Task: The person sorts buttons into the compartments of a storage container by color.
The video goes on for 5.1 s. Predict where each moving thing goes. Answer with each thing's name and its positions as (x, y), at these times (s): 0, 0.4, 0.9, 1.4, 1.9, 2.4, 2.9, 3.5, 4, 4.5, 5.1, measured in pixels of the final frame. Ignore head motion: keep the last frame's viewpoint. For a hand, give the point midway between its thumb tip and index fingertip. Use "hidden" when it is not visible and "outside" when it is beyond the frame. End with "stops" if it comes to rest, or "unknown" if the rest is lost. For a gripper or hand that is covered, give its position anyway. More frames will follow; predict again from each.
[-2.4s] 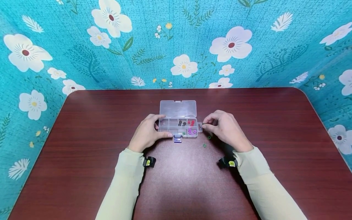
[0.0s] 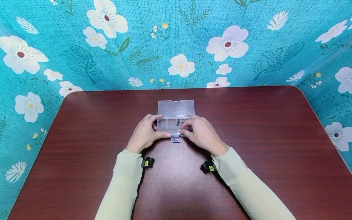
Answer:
right hand: (184, 131) (184, 131) (186, 129) (188, 127) (199, 123) (208, 128) (209, 135) (211, 138) stops

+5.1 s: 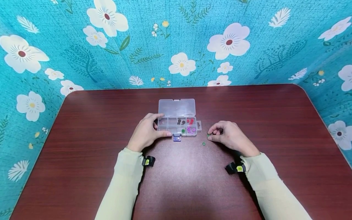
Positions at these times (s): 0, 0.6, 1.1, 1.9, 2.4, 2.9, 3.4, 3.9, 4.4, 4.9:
small green button: (208, 135) (209, 135) (209, 136) (209, 134) (208, 132) (204, 130) (200, 128) (194, 127) (188, 127) (184, 128)
right hand: (212, 137) (213, 137) (214, 138) (213, 135) (213, 134) (209, 132) (204, 129) (199, 128) (192, 129) (188, 130)

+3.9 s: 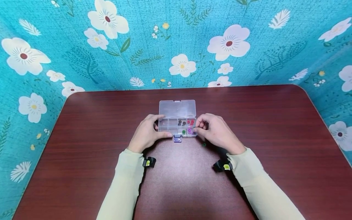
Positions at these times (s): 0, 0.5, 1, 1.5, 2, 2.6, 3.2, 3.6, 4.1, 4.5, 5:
small green button: (195, 128) (188, 128) (184, 129) stops
right hand: (199, 129) (192, 130) (188, 131) (188, 131) (189, 131) (188, 131) (188, 131) (189, 132) (192, 133) (197, 135) (201, 136)

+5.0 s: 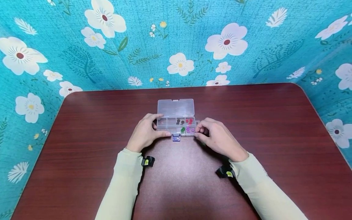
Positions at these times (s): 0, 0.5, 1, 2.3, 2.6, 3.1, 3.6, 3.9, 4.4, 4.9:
right hand: (199, 135) (204, 138) (206, 143) (206, 145) (206, 145) (207, 145) (207, 144) stops

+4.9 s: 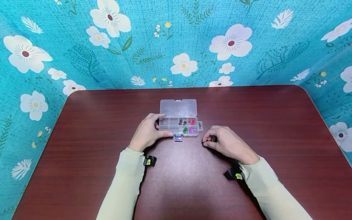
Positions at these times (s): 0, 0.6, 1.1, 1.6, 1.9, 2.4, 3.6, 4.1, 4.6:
small green button: (202, 143) (200, 138) (197, 135) (193, 132) (188, 129) (183, 127) (181, 129) stops
right hand: (207, 144) (204, 140) (201, 137) (198, 133) (191, 131) (187, 128) (184, 129) stops

